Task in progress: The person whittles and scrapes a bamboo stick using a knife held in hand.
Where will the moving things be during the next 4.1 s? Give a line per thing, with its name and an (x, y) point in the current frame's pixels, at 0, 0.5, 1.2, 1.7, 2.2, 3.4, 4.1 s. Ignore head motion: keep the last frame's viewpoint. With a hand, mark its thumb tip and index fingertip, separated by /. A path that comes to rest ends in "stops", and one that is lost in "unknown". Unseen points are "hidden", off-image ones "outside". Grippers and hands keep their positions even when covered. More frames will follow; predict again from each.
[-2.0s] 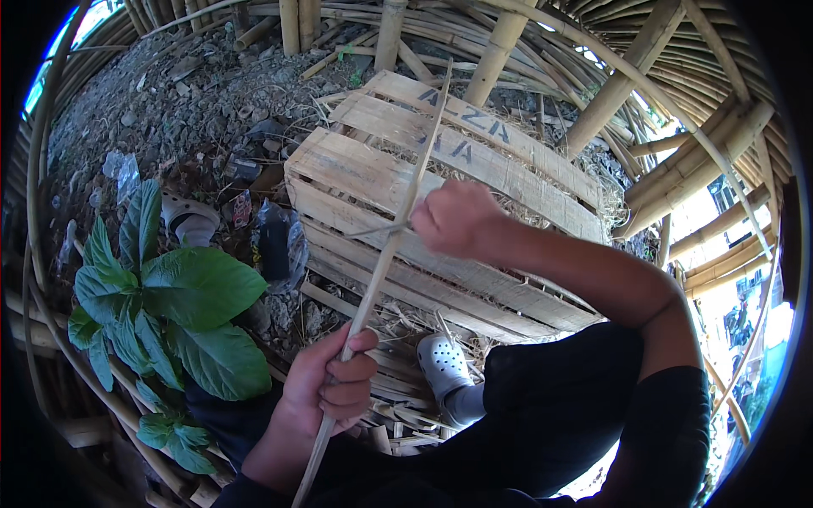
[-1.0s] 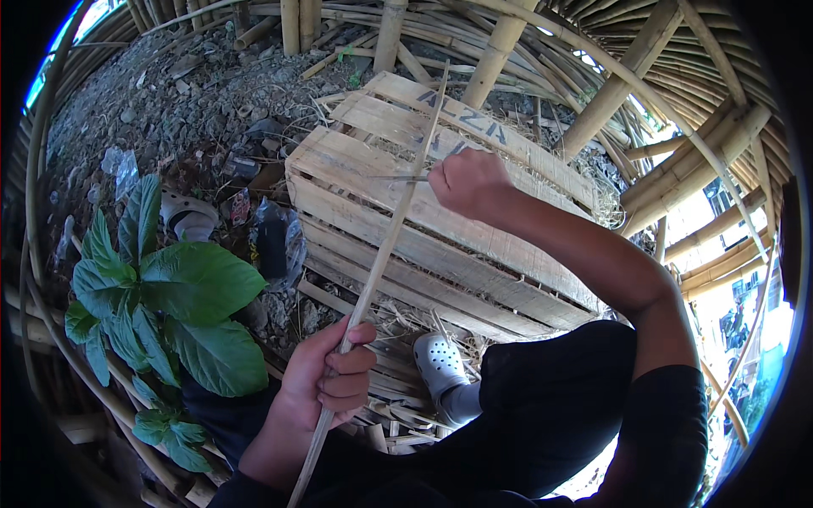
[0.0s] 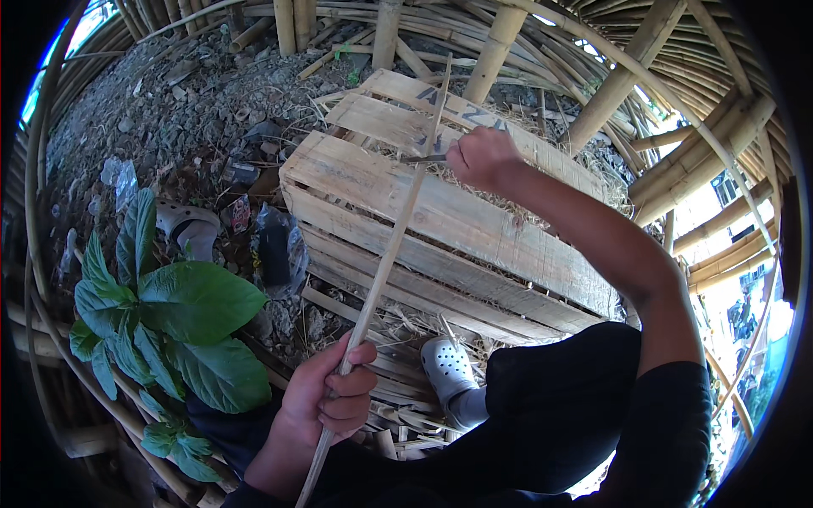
long thin bamboo stick: (380, 279) (387, 278) (385, 271) (367, 277) (360, 287) (350, 271) (371, 279)
knife with pink handle: (441, 157) (448, 154) (395, 205) (376, 239) (371, 263) (365, 295) (378, 247)
left hand: (346, 337)/(345, 360) (354, 337)/(354, 361) (353, 326)/(360, 353) (342, 328)/(365, 366) (335, 371)/(360, 391) (329, 304)/(353, 319) (352, 329)/(348, 351)
right hand: (440, 170)/(461, 180) (453, 153)/(470, 162) (393, 202)/(443, 241) (368, 259)/(405, 265) (353, 279)/(389, 293) (374, 313)/(401, 325) (392, 233)/(424, 251)

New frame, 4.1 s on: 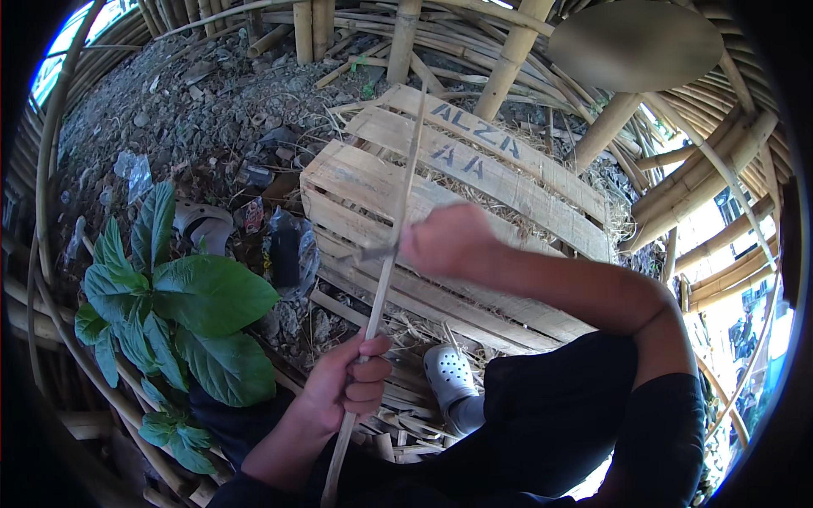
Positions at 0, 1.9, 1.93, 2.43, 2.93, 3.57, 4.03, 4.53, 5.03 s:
long thin bamboo stick: (384, 279) (371, 273) (372, 274) (394, 279) (386, 280) (400, 289) (401, 292) (410, 289) (390, 279)
knife with pink handle: (391, 250) (384, 299) (384, 288) (410, 234) (418, 242) (432, 215) (425, 230) (447, 216) (444, 160)
right hand: (406, 237)/(435, 256) (399, 261)/(434, 271) (401, 253)/(435, 265) (425, 220)/(456, 235) (432, 225)/(461, 241) (440, 203)/(468, 219) (443, 204)/(467, 215) (461, 196)/(481, 209) (456, 157)/(482, 185)

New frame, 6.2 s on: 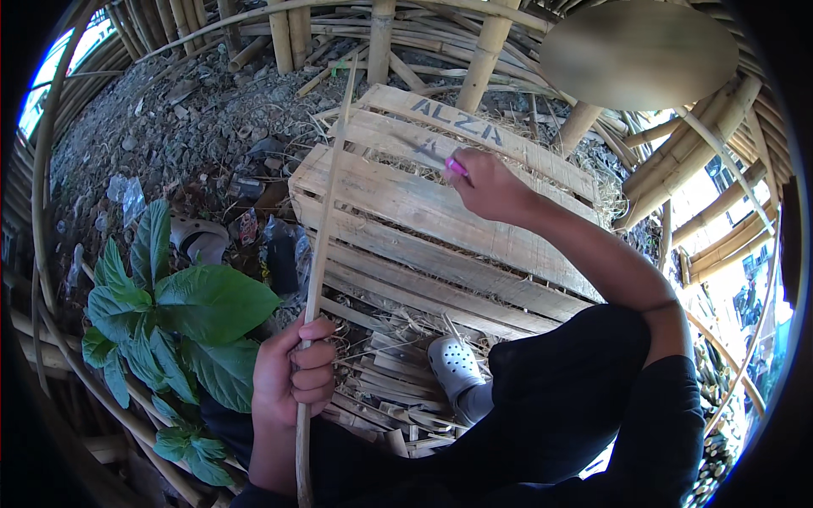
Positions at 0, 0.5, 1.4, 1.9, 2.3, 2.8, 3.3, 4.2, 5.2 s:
long thin bamboo stick: (319, 259) (337, 269) (344, 266) (344, 267) (349, 269) (358, 269) (363, 270) (366, 274) (380, 277)
knife with pink handle: (448, 163) (396, 221) (356, 278) (352, 275) (348, 277) (354, 270) (375, 227) (368, 274) (401, 224)
left hand: (305, 314)/(299, 333) (324, 319)/(320, 341) (332, 315)/(331, 333) (333, 314)/(332, 333) (338, 318)/(337, 332) (340, 315)/(348, 334) (343, 318)/(350, 340) (351, 327)/(354, 351) (357, 328)/(360, 352)
right hand: (447, 172)/(462, 172) (405, 230)/(409, 224) (377, 283)/(394, 267) (373, 287)/(389, 274) (367, 285)/(383, 270) (346, 292)/(383, 302) (370, 232)/(404, 261) (385, 247)/(418, 259) (406, 220)/(433, 230)

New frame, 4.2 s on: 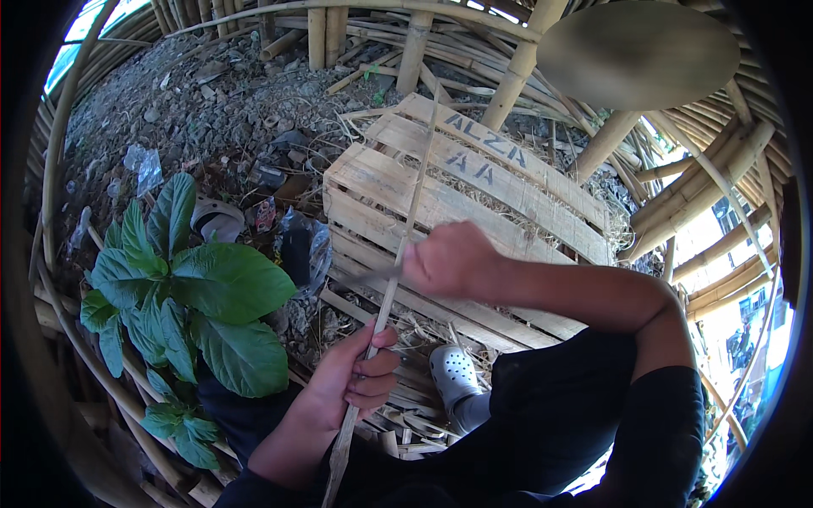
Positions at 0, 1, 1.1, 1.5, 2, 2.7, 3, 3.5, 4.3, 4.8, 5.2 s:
knife with pink handle: (394, 272) (429, 228) (424, 231) (427, 220) (434, 226) (430, 233) (420, 237) (416, 237) (407, 302) (421, 287) (421, 261)
left hand: (374, 320)/(376, 344) (380, 321)/(382, 345) (378, 321)/(380, 345) (376, 321)/(379, 347) (377, 327)/(382, 352) (377, 320)/(383, 349) (371, 309)/(398, 346) (383, 308)/(407, 319) (377, 315)/(393, 328) (386, 328)/(394, 346) (385, 332)/(392, 350)
right hand: (415, 247)/(443, 263) (436, 225)/(458, 238) (435, 233)/(457, 246) (439, 222)/(459, 233) (454, 204)/(473, 213) (412, 239)/(455, 254) (414, 252)/(440, 266) (410, 260)/(433, 275) (421, 309)/(442, 297) (437, 268)/(470, 288) (433, 255)/(463, 270)

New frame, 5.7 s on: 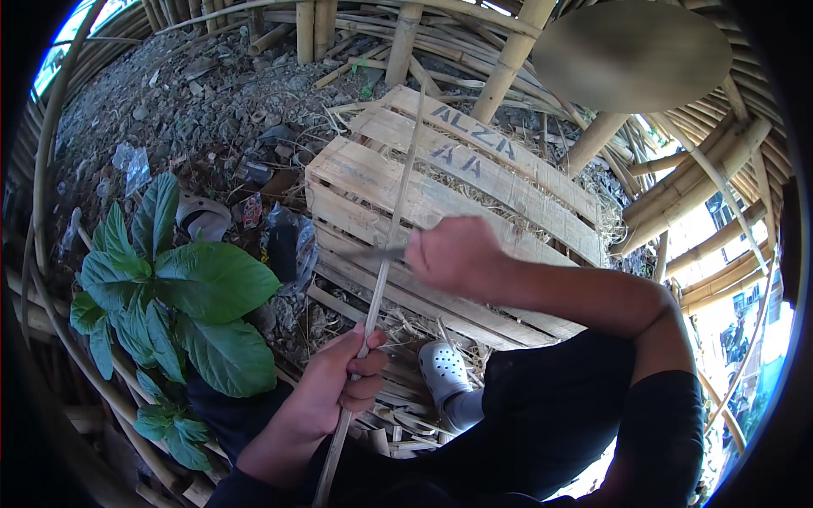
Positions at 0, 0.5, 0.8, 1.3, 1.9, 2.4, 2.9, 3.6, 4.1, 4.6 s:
long thin bamboo stick: (382, 273) (371, 269) (386, 273) (376, 273) (360, 267) (359, 268) (358, 268) (378, 273) (365, 272) (378, 278)
knife with pink handle: (399, 253) (402, 214) (419, 181) (395, 236) (386, 244) (373, 243) (377, 238) (416, 163) (393, 226) (374, 276)
left hand: (361, 329)/(370, 349) (350, 326)/(358, 346) (358, 333)/(365, 354) (354, 330)/(361, 348) (341, 324)/(348, 342) (341, 327)/(348, 345) (340, 329)/(349, 349) (352, 332)/(360, 355) (341, 331)/(350, 352) (353, 336)/(361, 357)
right hand: (406, 253)/(436, 268) (409, 213)/(439, 233) (419, 186)/(441, 205) (407, 230)/(431, 241) (395, 239)/(426, 258) (387, 232)/(418, 247) (393, 225)/(426, 241) (418, 179)/(442, 197) (405, 209)/(430, 226) (398, 230)/(421, 240)

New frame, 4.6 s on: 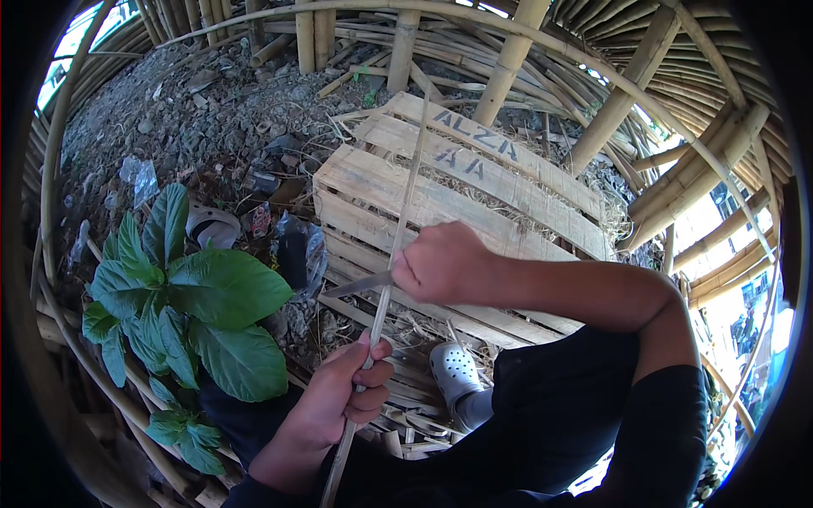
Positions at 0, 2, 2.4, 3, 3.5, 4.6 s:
knife with pink handle: (385, 278) (407, 261) (410, 230) (419, 238) (431, 209) (405, 220)
right hand: (407, 233)/(430, 241) (413, 248)/(444, 266) (416, 240)/(443, 252) (439, 203)/(461, 216) (438, 201)/(460, 211) (422, 212)/(449, 221)

